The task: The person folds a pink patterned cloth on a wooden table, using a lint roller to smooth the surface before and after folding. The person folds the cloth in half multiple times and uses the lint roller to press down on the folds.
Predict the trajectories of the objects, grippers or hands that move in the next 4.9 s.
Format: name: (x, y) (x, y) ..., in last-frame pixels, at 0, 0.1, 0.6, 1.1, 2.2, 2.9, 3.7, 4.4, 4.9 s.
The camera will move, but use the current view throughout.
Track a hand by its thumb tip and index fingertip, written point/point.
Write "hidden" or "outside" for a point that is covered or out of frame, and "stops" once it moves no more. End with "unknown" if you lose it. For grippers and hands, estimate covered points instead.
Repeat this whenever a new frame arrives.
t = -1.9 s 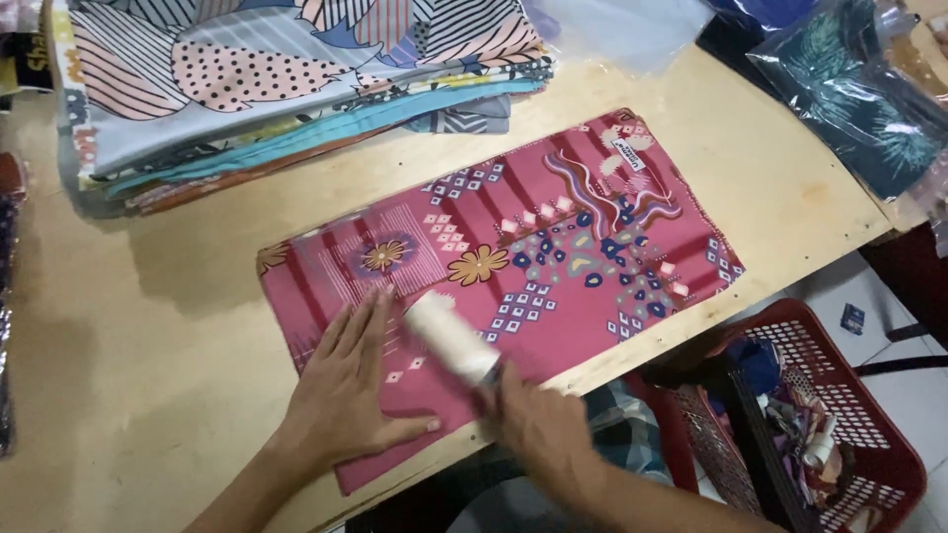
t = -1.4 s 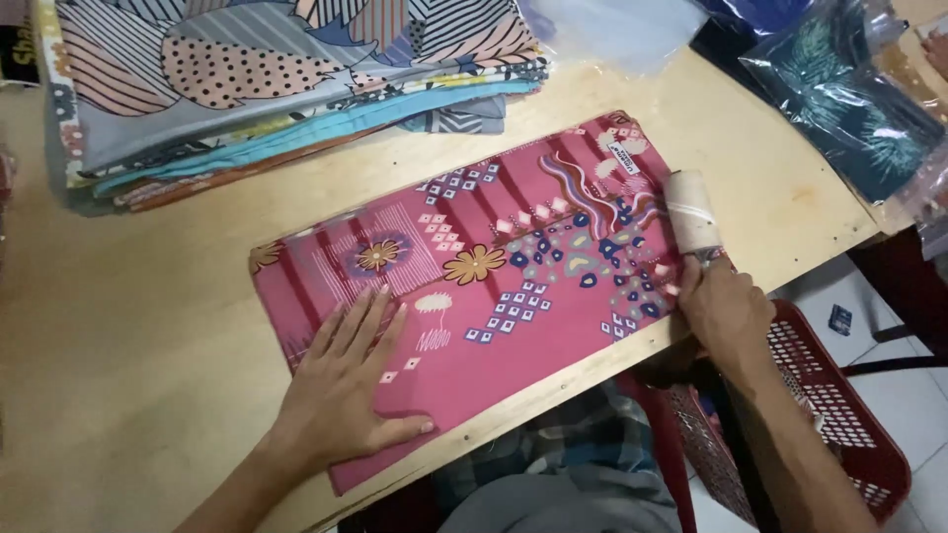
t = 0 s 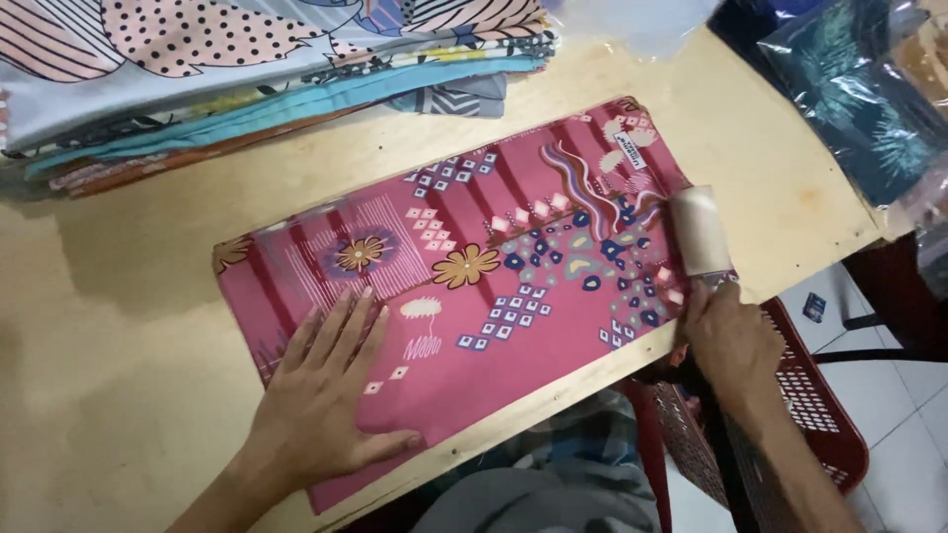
lint roller: (704, 247) (714, 251) (450, 428) (594, 296) (508, 376) (780, 271) (897, 197) stops
left hand: (426, 439)/(385, 309) (426, 440)/(386, 312) (422, 442)/(388, 314) (426, 439)/(384, 306) (429, 436)/(389, 307) (423, 430)/(391, 315) (479, 329)/(454, 260) (488, 332)/(467, 266) (486, 333)/(463, 267)
right hand: (693, 287)/(720, 310) (705, 286)/(731, 306) (475, 462)/(499, 444) (603, 340)/(636, 345) (528, 423)/(556, 413) (772, 296)/(777, 327) (536, 307)/(539, 260) (662, 228)/(665, 181) (560, 323)/(532, 281)

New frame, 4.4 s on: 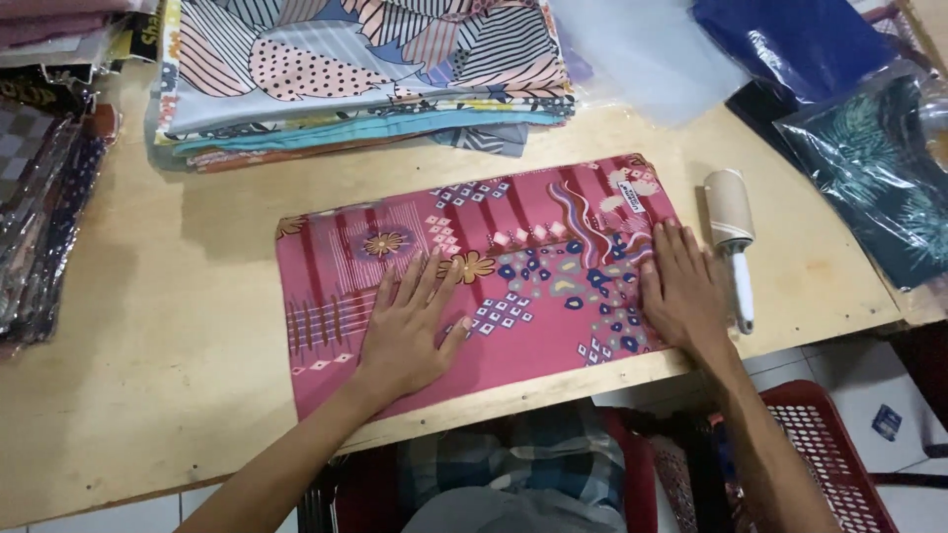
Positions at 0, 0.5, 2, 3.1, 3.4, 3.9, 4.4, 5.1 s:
pink patterned cloth: (489, 281) (489, 281) (489, 281) (489, 281) (501, 279) (490, 283) (442, 290) (521, 267)
left hand: (466, 325)/(458, 267) (465, 326)/(456, 268) (336, 273)/(292, 234) (302, 366)/(251, 345) (302, 389)/(293, 398) (291, 399)/(292, 392) (227, 404)/(231, 406) (606, 316)/(602, 300)
right hand: (643, 266)/(655, 228) (531, 329)/(516, 291) (616, 210)/(642, 175) (365, 283)/(381, 257) (281, 278)/(293, 273) (258, 247)/(270, 241) (184, 210)/(205, 191) (567, 167)/(560, 180)

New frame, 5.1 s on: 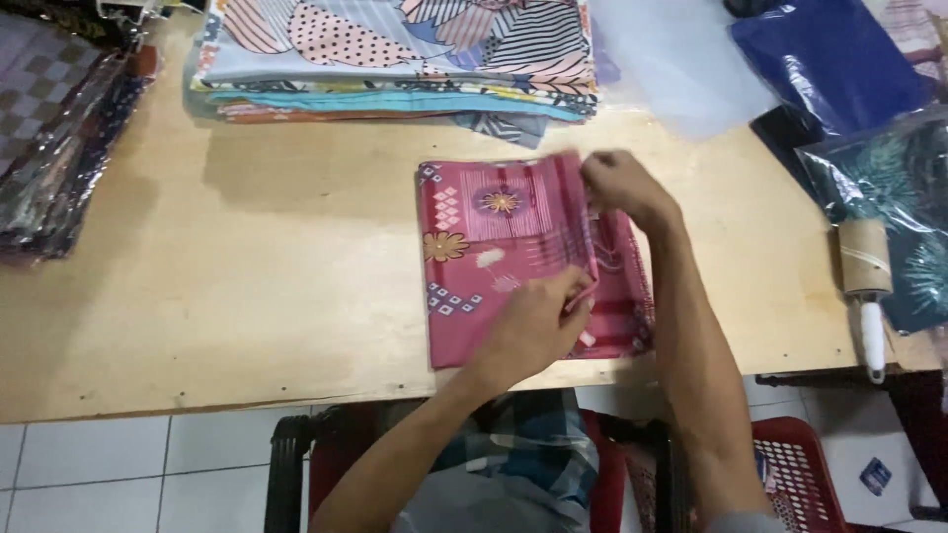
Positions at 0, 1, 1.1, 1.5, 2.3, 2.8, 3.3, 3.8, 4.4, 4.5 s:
pink patterned cloth: (521, 255) (537, 262) (537, 263) (539, 263) (547, 262) stops
left hand: (591, 307)/(590, 293) (645, 321)/(645, 314) (645, 323)/(646, 315) (655, 328)/(658, 317) (663, 340)/(672, 326) (576, 300)/(585, 266) (541, 288)/(538, 240) (526, 241)/(514, 194) (536, 271)/(533, 221) (540, 295)/(544, 246)
right hand: (579, 162)/(571, 175) (610, 183)/(615, 186) (611, 182)/(617, 186) (614, 184)/(621, 188) (625, 192)/(629, 196) (622, 201)/(639, 191) (581, 277)/(590, 236) (532, 241)/(533, 199) (561, 256)/(574, 215) (561, 290)/(560, 246)

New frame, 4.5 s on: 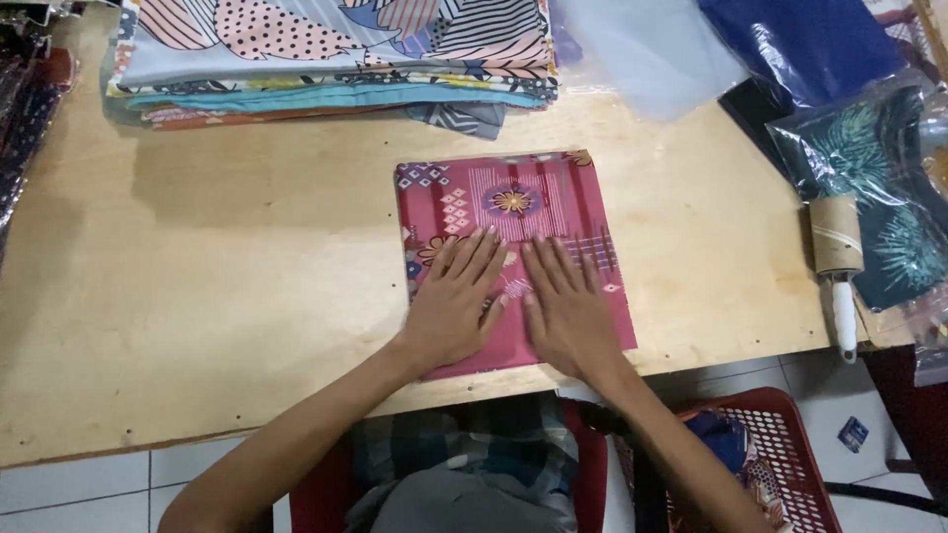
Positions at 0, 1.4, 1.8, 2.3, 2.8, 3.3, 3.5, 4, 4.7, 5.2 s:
lint roller: (838, 261) (844, 247) (631, 227) (523, 263) (521, 255) (525, 222) (523, 218) (534, 255) (544, 161) (552, 204)
left hand: (504, 301)/(506, 248) (499, 392)/(529, 342) (526, 370)/(545, 341) (547, 351)/(576, 333) (539, 347)/(581, 329) (537, 346)/(580, 323) (538, 345)/(579, 322) (536, 343)/(578, 324) (535, 344)/(577, 322) (536, 356)/(579, 333)
right hand: (526, 293)/(524, 246) (831, 283)/(841, 289) (645, 267)/(656, 252) (548, 282)/(562, 272) (543, 282)/(566, 260) (550, 237)/(575, 230) (550, 231)/(566, 228) (563, 277)/(577, 270) (565, 179)/(586, 174) (584, 222)/(589, 212)

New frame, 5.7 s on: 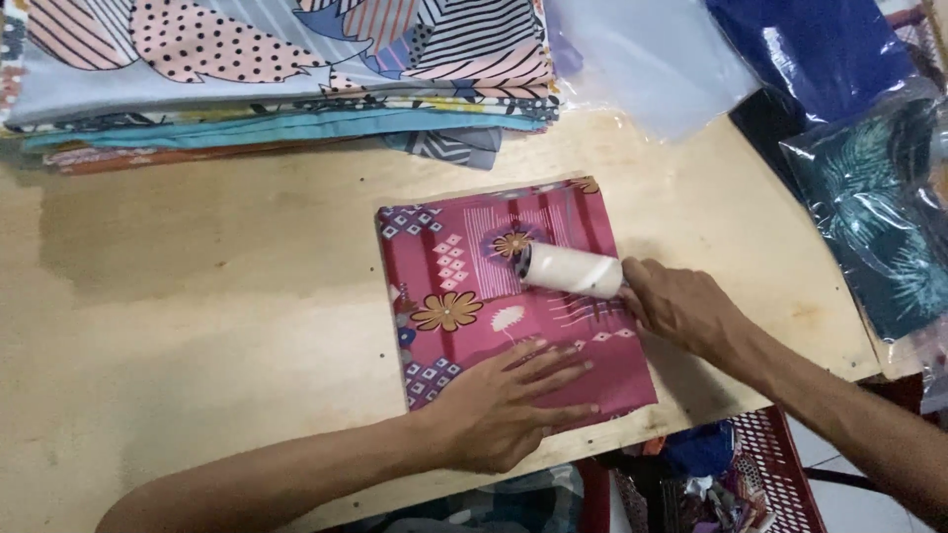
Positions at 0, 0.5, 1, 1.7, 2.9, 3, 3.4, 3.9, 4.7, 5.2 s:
lint roller: (584, 274) (602, 183) (461, 327) (419, 199) (584, 210) (584, 191) (596, 162) (610, 315) (592, 159) (605, 296)
left hand: (557, 434)/(604, 406) (561, 439)/(604, 413) (551, 453)/(603, 430) (554, 454)/(600, 425) (632, 429)/(672, 394) (634, 429)/(673, 393) (632, 433)/(674, 398) stops
right hand: (620, 297)/(631, 283) (620, 216)/(641, 214) (506, 329)/(510, 309) (454, 210)/(466, 192) (620, 224)/(631, 220) (619, 203)/(630, 202) (627, 187)/(641, 186) (651, 326)/(655, 322) (621, 179)/(635, 175) (647, 306)/(653, 300)

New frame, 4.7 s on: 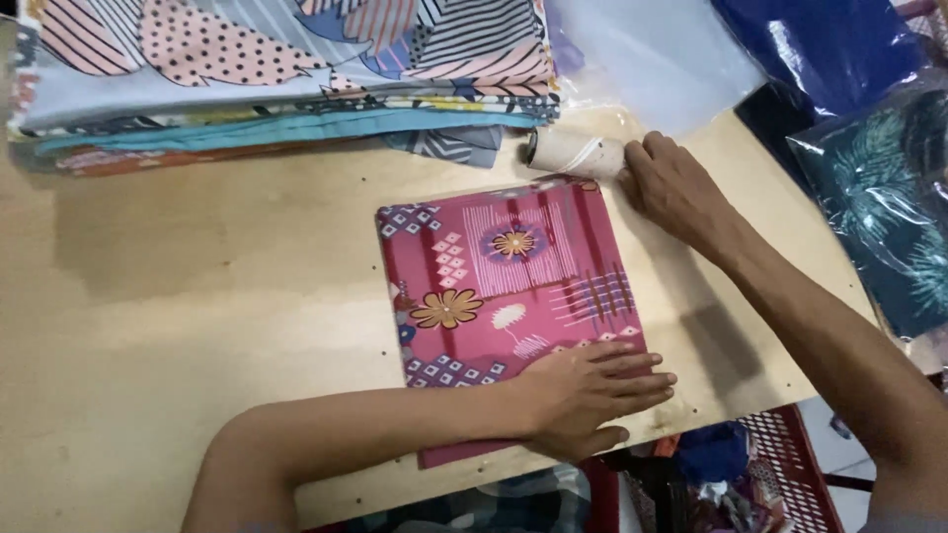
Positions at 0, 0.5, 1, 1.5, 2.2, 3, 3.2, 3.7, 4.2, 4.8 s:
lint roller: (590, 157) (605, 294) (587, 193) (683, 166) (675, 311) (639, 312) (583, 338) (486, 404) (626, 342) (474, 427)
left hand: (630, 437)/(673, 393) (629, 440)/(670, 392) (631, 433)/(671, 389) (627, 416)/(659, 380) (588, 313)/(626, 284) (491, 339)/(502, 283) (480, 390)/(481, 313) (463, 456)/(444, 319) (459, 456)/(439, 317) (447, 474)/(440, 317)
right hand: (619, 176)/(634, 172) (647, 305)/(653, 299) (622, 206)/(633, 205) (684, 221)/(667, 223) (658, 355)/(617, 368) (630, 358)/(611, 362) (574, 400)/(581, 391) (492, 455)/(521, 456) (624, 389)/(640, 412) (480, 479)/(506, 487)

